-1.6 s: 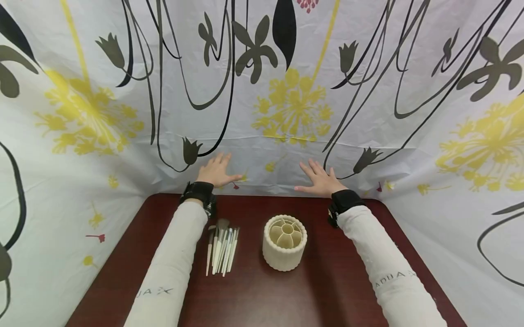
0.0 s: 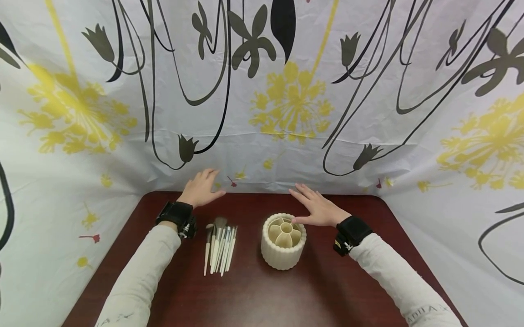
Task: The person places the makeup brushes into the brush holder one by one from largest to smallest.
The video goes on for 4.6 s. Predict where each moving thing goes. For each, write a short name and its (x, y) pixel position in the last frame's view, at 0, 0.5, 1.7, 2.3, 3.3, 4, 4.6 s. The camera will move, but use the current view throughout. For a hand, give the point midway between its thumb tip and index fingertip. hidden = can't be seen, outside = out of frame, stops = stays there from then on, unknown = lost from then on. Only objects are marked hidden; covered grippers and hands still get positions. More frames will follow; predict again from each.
left hand: (224, 182) (221, 193) (221, 220) (223, 228) (221, 230) (221, 237) (221, 235)
right hand: (295, 206) (291, 223) (288, 232) (290, 233) unknown

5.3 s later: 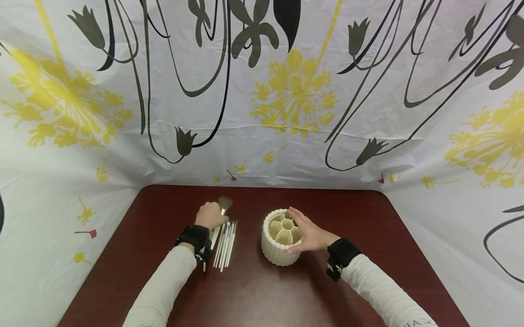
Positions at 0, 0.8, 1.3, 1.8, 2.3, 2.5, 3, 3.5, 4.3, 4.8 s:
large fluffy powder brush: (219, 223) (227, 210) (237, 203) (249, 197) (262, 195) (266, 196) (272, 203) (274, 210) (276, 216) (277, 218)
left hand: (224, 220) (231, 208) (240, 199) (251, 194) (265, 193) (268, 194) (276, 203) (278, 212) (279, 221) (279, 226)

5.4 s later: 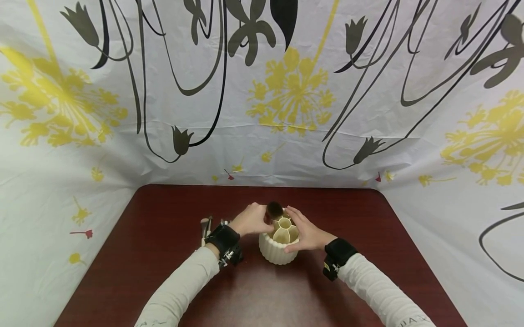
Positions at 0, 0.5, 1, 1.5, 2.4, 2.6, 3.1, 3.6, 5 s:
left hand: (275, 225) (259, 220) (243, 217) (230, 213) (207, 217) (204, 228) (205, 233) (204, 235) (207, 231)

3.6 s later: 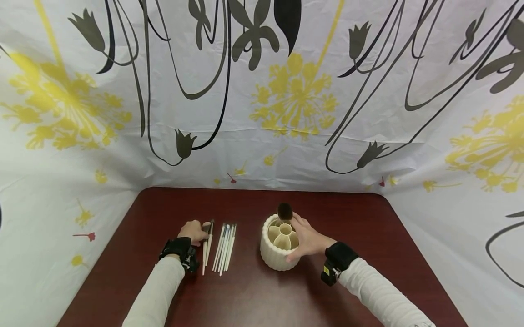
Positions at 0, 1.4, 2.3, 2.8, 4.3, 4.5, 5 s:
medium angled brown brush: (205, 247) (205, 246) (226, 221) (239, 217) (267, 211) (268, 210) (269, 214)
left hand: (207, 238) (210, 234) (229, 209) (242, 201) (268, 198) (270, 200) (272, 209)

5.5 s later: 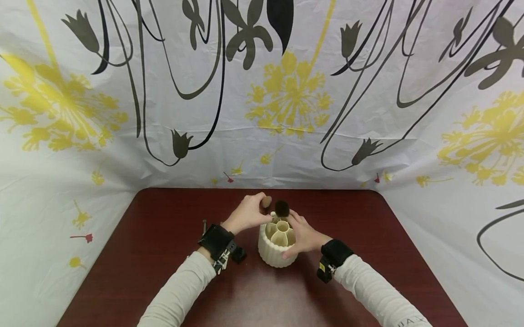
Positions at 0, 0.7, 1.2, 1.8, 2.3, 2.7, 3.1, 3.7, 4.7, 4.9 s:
medium angled brown brush: (268, 217) (268, 223) (267, 226) (267, 227) (267, 228) (272, 216) stops
slim dark-tipped makeup brush: (204, 229) (204, 229) (204, 229) (204, 229) (204, 229) (204, 229) (204, 229) (204, 229) (204, 229) (200, 241)
left hand: (270, 214) (271, 221) (270, 224) (270, 227) (268, 226) (260, 225) (240, 224) (214, 223) (206, 232) (206, 231)

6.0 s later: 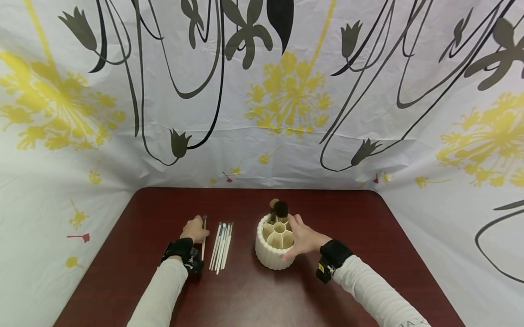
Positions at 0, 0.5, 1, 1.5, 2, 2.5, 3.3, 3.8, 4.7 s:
slim dark-tipped makeup brush: (203, 239) (208, 231) (219, 219) (234, 214) (246, 210) (255, 206) (263, 210) (266, 215) (267, 221)
left hand: (207, 230) (210, 221) (221, 210) (237, 205) (249, 203) (258, 200) (265, 205) (269, 211) (269, 219)

